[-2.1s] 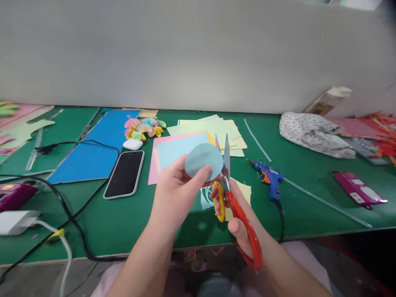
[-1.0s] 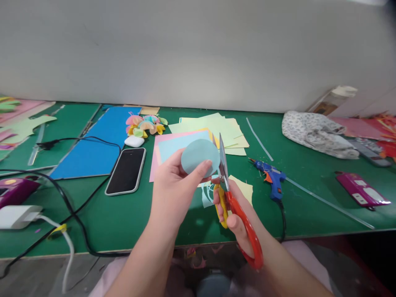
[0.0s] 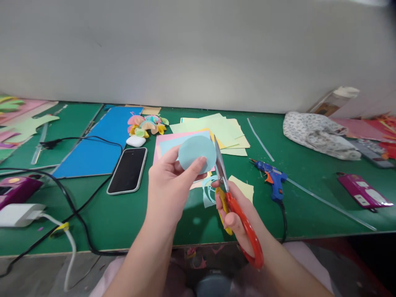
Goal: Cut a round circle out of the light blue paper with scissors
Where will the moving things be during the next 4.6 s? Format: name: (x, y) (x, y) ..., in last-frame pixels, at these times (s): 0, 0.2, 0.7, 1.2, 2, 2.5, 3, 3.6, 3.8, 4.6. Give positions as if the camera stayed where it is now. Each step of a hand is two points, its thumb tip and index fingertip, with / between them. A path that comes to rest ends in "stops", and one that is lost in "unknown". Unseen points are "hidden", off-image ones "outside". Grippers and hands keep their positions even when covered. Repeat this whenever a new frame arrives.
light blue paper circle: (197, 155) (196, 154) (193, 153) (191, 152) (184, 150) (186, 150) (197, 156) (196, 156) (194, 155) (185, 154)
left hand: (212, 154)/(201, 148) (209, 154)/(198, 147) (203, 152)/(192, 146) (200, 149)/(188, 143) (192, 147)/(180, 140) (191, 149)/(180, 140) (204, 156)/(194, 147) (200, 155)/(190, 143) (197, 152)/(187, 142) (186, 148)/(176, 137)
right hand: (229, 217)/(211, 190) (227, 220)/(209, 190) (224, 219)/(206, 191) (220, 219)/(206, 192) (218, 222)/(207, 194) (231, 232)/(206, 190) (243, 230)/(209, 186) (236, 224)/(210, 187) (234, 227)/(209, 190) (224, 230)/(205, 193)

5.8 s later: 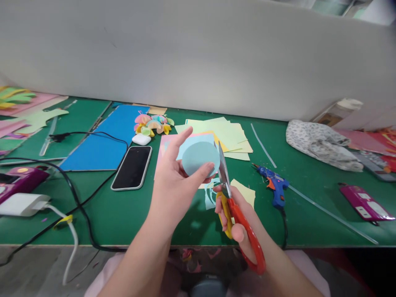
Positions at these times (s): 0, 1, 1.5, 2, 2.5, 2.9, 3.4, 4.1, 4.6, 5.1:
light blue paper circle: (200, 160) (199, 157) (197, 155) (195, 153) (193, 151) (205, 158) (204, 156) (196, 153) (193, 154) (198, 157)
left hand: (214, 161)/(193, 130) (211, 161)/(188, 129) (209, 159)/(185, 128) (205, 156)/(182, 128) (201, 153)/(177, 127) (213, 162)/(194, 132) (210, 159)/(192, 132) (200, 152)/(180, 128) (202, 152)/(173, 126) (207, 162)/(184, 126)
right hand: (244, 236)/(212, 192) (238, 230)/(213, 194) (232, 231)/(211, 194) (233, 233)/(213, 196) (233, 232)/(211, 195) (242, 231)/(214, 189) (244, 229)/(214, 190) (232, 228)/(212, 194) (227, 234)/(209, 195) (252, 233)/(211, 192)

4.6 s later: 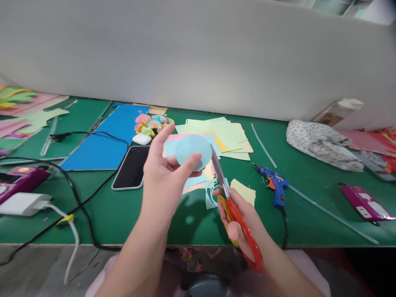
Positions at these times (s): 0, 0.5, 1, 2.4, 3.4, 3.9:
light blue paper circle: (194, 153) (199, 157) (202, 160) (195, 155) (201, 161) (199, 158)
left hand: (203, 151)/(174, 126) (208, 161)/(185, 125) (210, 165)/(190, 128) (202, 154)/(178, 126) (212, 164)/(196, 132) (208, 162)/(189, 130)
right hand: (228, 234)/(210, 195) (253, 232)/(211, 191) (249, 234)/(213, 193) (234, 236)/(213, 197) (244, 232)/(213, 193) (231, 209)/(213, 196)

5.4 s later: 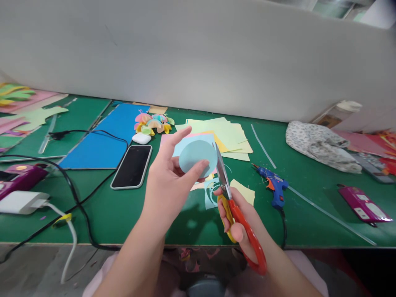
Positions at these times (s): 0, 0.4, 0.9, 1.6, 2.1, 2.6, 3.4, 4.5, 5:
light blue paper circle: (198, 159) (195, 157) (192, 155) (192, 156) (200, 162) (197, 159) (230, 197) (251, 215) (244, 287)
scissors with red and yellow handles: (232, 205) (231, 205) (230, 206) (229, 208) (233, 207) (232, 206) (262, 182) (285, 206) outside
left hand: (207, 161)/(190, 129) (204, 158)/(186, 129) (200, 155)/(181, 127) (202, 157)/(182, 127) (209, 163)/(193, 129) (208, 159)/(190, 128) (239, 196)/(231, 168) (260, 211)/(239, 185) outside/(242, 271)
right hand: (243, 233)/(211, 195) (237, 231)/(211, 196) (228, 226)/(210, 198) (235, 239)/(209, 197) (249, 232)/(213, 196) (241, 228)/(212, 194) (245, 187)/(246, 171) (267, 211)/(264, 193) outside/(274, 270)

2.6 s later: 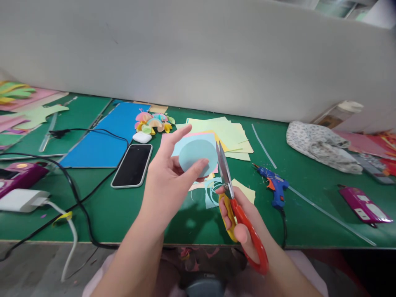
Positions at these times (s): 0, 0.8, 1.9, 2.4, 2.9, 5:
light blue paper circle: (198, 158) (231, 197) (251, 215) (245, 287) outside outside
scissors with red and yellow handles: (233, 205) (263, 181) (286, 206) outside outside hidden
left hand: (210, 159)/(191, 127) (239, 195)/(232, 168) (261, 210)/(240, 184) outside/(242, 271) outside outside
right hand: (242, 228)/(213, 193) (246, 187)/(247, 171) (268, 211)/(265, 193) outside/(275, 270) unknown

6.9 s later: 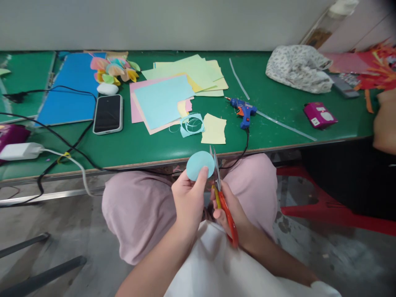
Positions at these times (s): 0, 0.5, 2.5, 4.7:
left hand: (206, 167)/(204, 169) (208, 168)/(208, 174) (206, 166)/(202, 166) (199, 163)/(194, 159)
right hand: (216, 212)/(206, 186) (224, 223)/(208, 186) (223, 221)/(211, 192) (220, 215)/(208, 190)

